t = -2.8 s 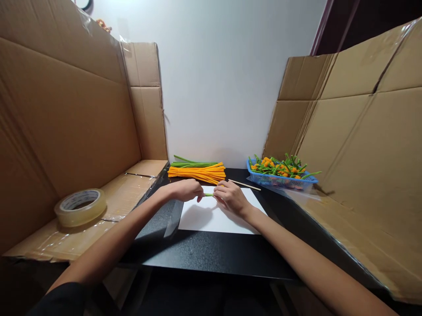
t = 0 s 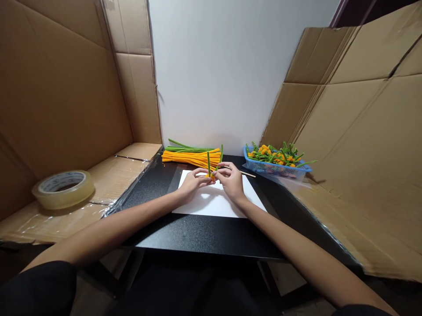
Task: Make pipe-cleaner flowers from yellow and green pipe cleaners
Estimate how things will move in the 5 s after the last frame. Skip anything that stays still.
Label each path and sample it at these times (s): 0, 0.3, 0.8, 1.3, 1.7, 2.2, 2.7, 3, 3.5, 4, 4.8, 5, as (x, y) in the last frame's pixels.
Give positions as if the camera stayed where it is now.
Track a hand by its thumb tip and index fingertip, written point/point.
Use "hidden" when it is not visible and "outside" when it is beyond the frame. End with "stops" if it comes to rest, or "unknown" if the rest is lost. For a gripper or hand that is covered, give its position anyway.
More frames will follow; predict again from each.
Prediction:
yellow pipe-cleaner flower with green stem: (212, 174) (212, 172) (211, 171) (209, 173) (210, 172) (207, 172) (206, 180) (206, 182) (206, 181) (207, 178) (209, 177) (210, 177)
left hand: (214, 179)/(209, 173) (214, 178)/(208, 174) (212, 178)/(207, 176) (210, 178)/(207, 175) (213, 177)/(209, 174) (212, 175)/(203, 167) (205, 181)/(203, 181) (206, 184)/(205, 185) (206, 188)/(205, 184) (206, 183)/(203, 179) (208, 178)/(207, 175) (211, 174)/(208, 171)
right hand: (213, 171)/(218, 166) (213, 171)/(222, 165) (209, 173)/(215, 169) (210, 175)/(206, 175) (209, 173)/(211, 173) (210, 172)/(210, 172) (208, 181)/(206, 180) (208, 185)/(205, 186) (207, 186)/(205, 187) (208, 181)/(205, 183) (208, 180)/(206, 181) (208, 179)/(207, 176)

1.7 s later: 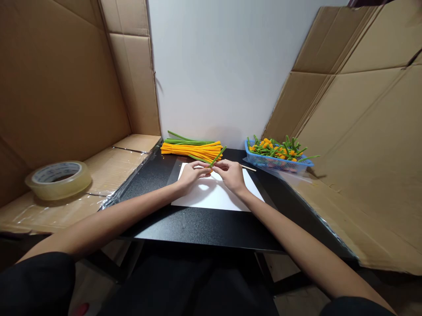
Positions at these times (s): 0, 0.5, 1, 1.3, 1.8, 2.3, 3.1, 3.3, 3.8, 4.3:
yellow pipe-cleaner flower with green stem: (210, 165) (207, 165) (206, 173) (206, 175) (205, 174) (207, 171) (209, 170) (210, 170) (211, 168) (213, 162)
left hand: (213, 170)/(209, 167) (212, 168)/(203, 159) (205, 174)/(202, 174) (206, 177)/(205, 178) (206, 181)/(205, 177) (206, 176)/(203, 172) (209, 171)/(207, 168) (211, 166)/(208, 164) (207, 165)/(205, 163) (215, 162)/(211, 161)
right hand: (209, 166)/(211, 166) (210, 165)/(210, 165) (208, 174)/(206, 172) (208, 178)/(205, 179) (207, 179)/(205, 180) (208, 173)/(205, 176) (208, 173)/(206, 173) (208, 172)/(207, 169) (210, 167)/(212, 166) (216, 161)/(217, 162)

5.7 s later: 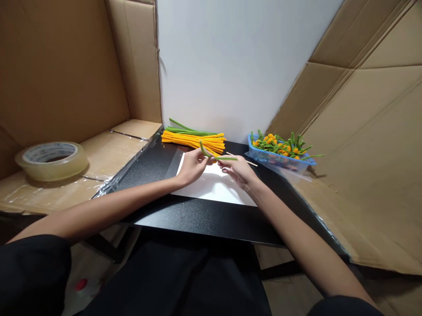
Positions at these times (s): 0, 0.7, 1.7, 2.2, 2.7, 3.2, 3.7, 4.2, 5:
right hand: (215, 160)/(218, 161) (214, 156)/(217, 159) (219, 153)/(218, 153) (220, 152)/(222, 155) (215, 156)/(217, 156) (216, 156)/(217, 156) (215, 157)/(216, 157) (217, 156)/(215, 155) (213, 157)/(216, 160)

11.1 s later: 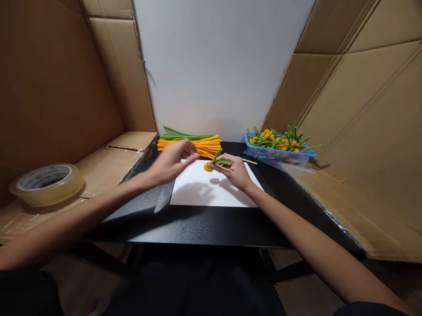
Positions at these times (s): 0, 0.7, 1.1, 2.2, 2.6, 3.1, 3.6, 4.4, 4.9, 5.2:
yellow pipe-cleaner flower with green stem: (213, 163) (200, 165) (205, 169) (204, 174) (205, 169) stops
left hand: (204, 161)/(201, 159) (199, 168)/(198, 173) (203, 171)/(200, 175) (203, 174)/(203, 180) (203, 170)/(200, 177) (200, 168)/(199, 174) (203, 167)/(202, 171) (208, 174)/(206, 175) (207, 173)/(205, 175) (205, 171)/(200, 170)
right hand: (209, 166)/(212, 165) (206, 168)/(205, 166) (203, 169)/(205, 169) (206, 170)/(207, 174) (203, 168)/(204, 167) (204, 178)/(200, 180) (208, 162)/(210, 160) (208, 164)/(204, 155) (207, 166)/(207, 151) (206, 165)/(208, 159)

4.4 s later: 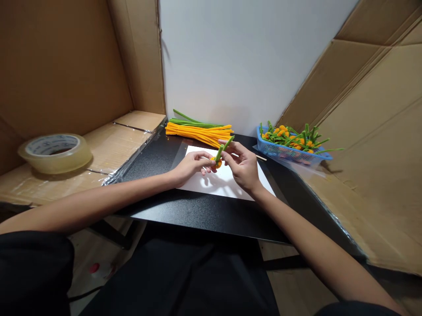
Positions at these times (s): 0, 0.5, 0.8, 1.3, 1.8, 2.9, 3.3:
left hand: (219, 163)/(215, 164) (218, 162)/(214, 164) (216, 159)/(210, 158) (219, 157)/(210, 155) (219, 159)/(210, 157) (217, 161)/(209, 158) (218, 160)/(206, 152)
right hand: (221, 153)/(217, 142) (219, 154)/(220, 139) (219, 153)/(221, 147) (220, 149)/(229, 145) (216, 155)/(212, 151) (214, 158)/(215, 159) (214, 156)/(217, 155)

